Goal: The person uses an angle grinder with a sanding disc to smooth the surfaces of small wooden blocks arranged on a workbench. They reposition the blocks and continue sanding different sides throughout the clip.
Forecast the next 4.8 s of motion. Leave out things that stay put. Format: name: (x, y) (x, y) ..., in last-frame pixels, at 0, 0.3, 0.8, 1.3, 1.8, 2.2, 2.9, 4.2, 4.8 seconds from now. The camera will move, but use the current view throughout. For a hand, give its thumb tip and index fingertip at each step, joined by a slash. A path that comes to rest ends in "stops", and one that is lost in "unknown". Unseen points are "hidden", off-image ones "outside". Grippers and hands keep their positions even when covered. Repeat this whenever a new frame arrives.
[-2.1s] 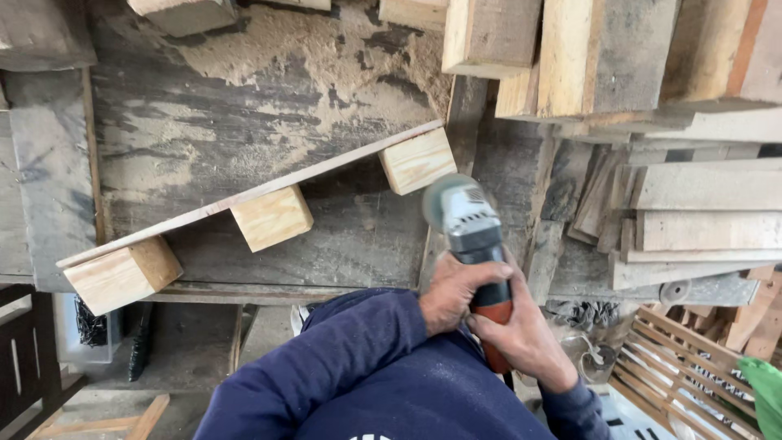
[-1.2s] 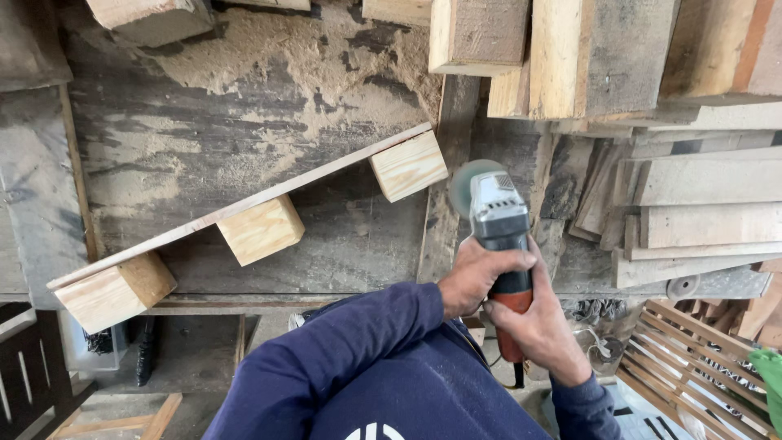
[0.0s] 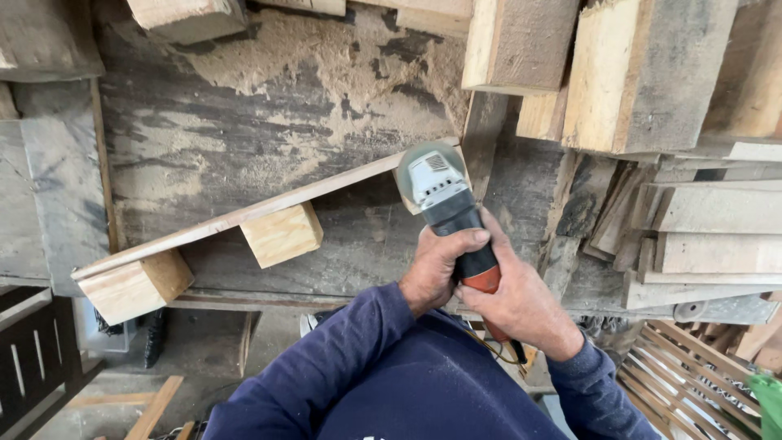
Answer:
orange and black angle grinder with sanding disc: (464, 237) (480, 233) (519, 257) (512, 285) (485, 291) (431, 249) (393, 255) (430, 297) (447, 283)
wooden slat with three attached blocks: (275, 220) (275, 220) (275, 220) (275, 220) (275, 220) (275, 220) (275, 220) (237, 195) (223, 156)
left hand: (481, 235)/(479, 219) (499, 235)/(489, 213) (541, 266)/(541, 255) (537, 309)/(530, 283) (490, 361)/(465, 279) (405, 343)/(402, 306) (356, 346)/(354, 310) (257, 235)/(236, 151) (212, 207)/(204, 141)
right hand: (462, 293)/(486, 204) (476, 288)/(511, 210) (501, 312)/(548, 245) (485, 320)/(508, 292) (470, 316)/(482, 264) (412, 270)/(429, 230) (377, 269)/(390, 235) (410, 315)/(421, 280) (429, 305)/(436, 266)

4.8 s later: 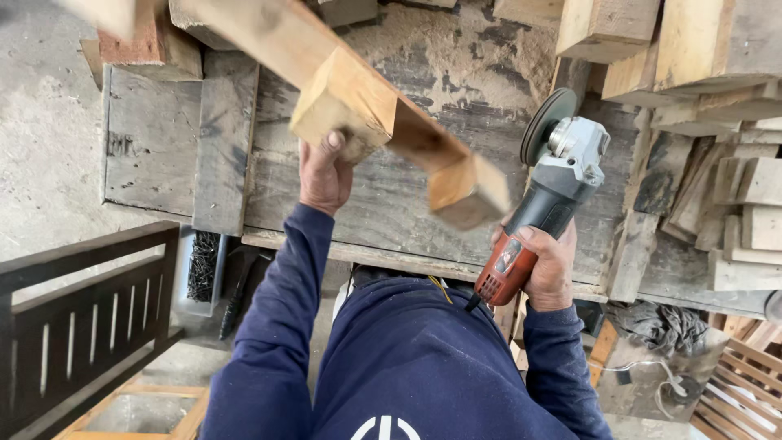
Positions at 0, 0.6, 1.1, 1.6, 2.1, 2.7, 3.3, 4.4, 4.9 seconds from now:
orange and black angle grinder with sanding disc: (541, 213) (546, 215) (526, 240) (545, 254) (566, 271) (562, 272) (555, 260) (435, 225) (405, 222)
wooden slat with three attached blocks: (348, 95) (371, 145) (407, 143) (376, 136) (364, 139) (352, 147) (373, 129) stops
left hand: (334, 136)/(325, 97) (382, 206)/(351, 141) (414, 192)/(397, 129) (377, 181)/(370, 118) (498, 147)/(479, 58) (489, 147)/(485, 63) (533, 241)/(538, 221) (454, 211)/(474, 151) (435, 217)/(454, 154)
right hand: (524, 231)/(527, 202) (531, 235)/(528, 210) (507, 256)/(511, 236) (522, 269)/(523, 250) (543, 285)/(545, 266) (547, 287)/(537, 270) (583, 284)/(536, 250) (496, 225)/(461, 208) (503, 189)/(501, 170)

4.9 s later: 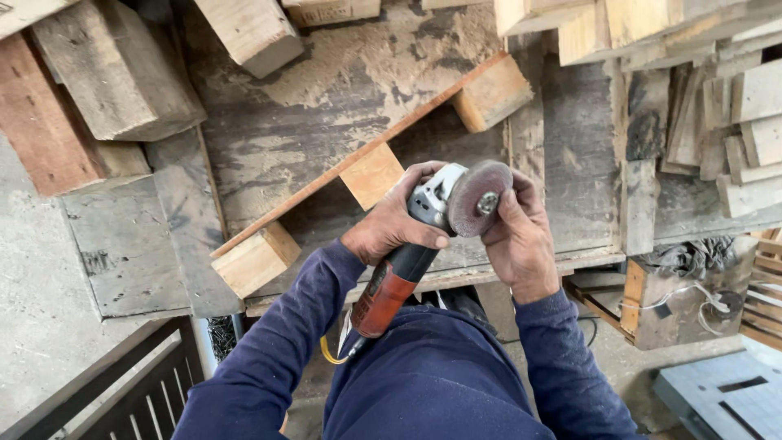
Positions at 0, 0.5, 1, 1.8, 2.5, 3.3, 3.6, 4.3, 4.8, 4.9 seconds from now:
orange and black angle grinder with sanding disc: (417, 248) (389, 241) (389, 233) (382, 202) (377, 202) (376, 205) (375, 208) (375, 207) (374, 199) (373, 201)
left hand: (447, 241)/(449, 166) (416, 237)/(429, 166) (401, 220)/(421, 164) (386, 178)/(405, 134) (387, 184)/(408, 139) (388, 181)/(407, 136) (391, 189)/(412, 145) (387, 183)/(407, 135) (385, 180)/(409, 134) (382, 179)/(410, 134)
right hand: (509, 191)/(502, 170) (482, 187)/(480, 158) (412, 121)/(425, 132) (438, 115)/(438, 109) (409, 138)/(382, 118) (413, 131)/(433, 102) (415, 144)/(390, 122) (393, 177)/(419, 90) (400, 178)/(418, 83) (399, 177)/(418, 83)

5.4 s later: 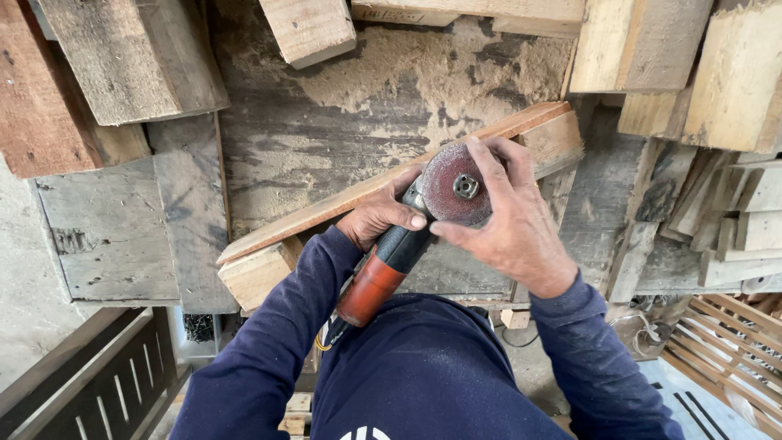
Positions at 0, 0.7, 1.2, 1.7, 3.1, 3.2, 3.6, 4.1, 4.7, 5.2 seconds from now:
right hand: (439, 234)/(474, 139) (463, 229)/(440, 147) (482, 213)/(432, 155) (420, 223)/(483, 131) (457, 215)/(497, 148) (448, 230)/(506, 146) (430, 224)/(495, 148) (435, 219)/(493, 149) (473, 238)/(436, 159) (487, 221)/(424, 161)

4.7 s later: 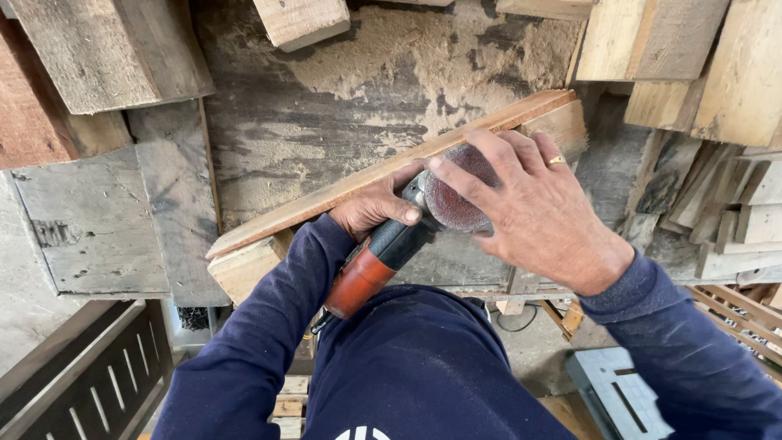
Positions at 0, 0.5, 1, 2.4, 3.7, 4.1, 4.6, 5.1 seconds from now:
right hand: (472, 241)/(435, 161) (488, 224)/(422, 162) (482, 239)/(455, 141) (430, 225)/(489, 139) (442, 202)/(462, 185) (452, 211)/(454, 185) (437, 212)/(462, 182) (444, 207)/(459, 183)

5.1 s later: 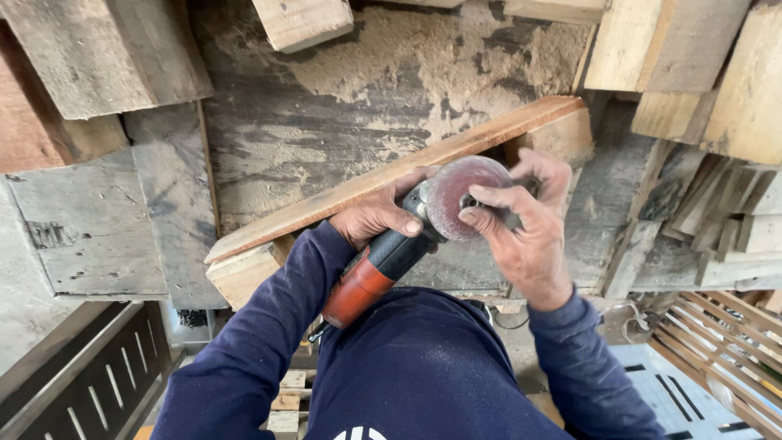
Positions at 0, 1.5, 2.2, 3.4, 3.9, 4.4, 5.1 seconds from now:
orange and black angle grinder with sanding disc: (398, 249) (397, 248) (395, 243) (392, 252) (394, 254) (398, 255) (433, 329)
left hand: (419, 225)/(445, 172) (418, 231)/(448, 177) (421, 233)/(448, 177) (425, 239)/(449, 191) (425, 235)/(447, 187) (439, 245)/(456, 182) (461, 314)/(477, 239)
right hand: (455, 217)/(471, 193) (458, 224)/(472, 199) (466, 227)/(432, 177) (414, 248)/(441, 218) (419, 173)/(425, 166) (496, 156)/(483, 174) (468, 281)/(489, 269)

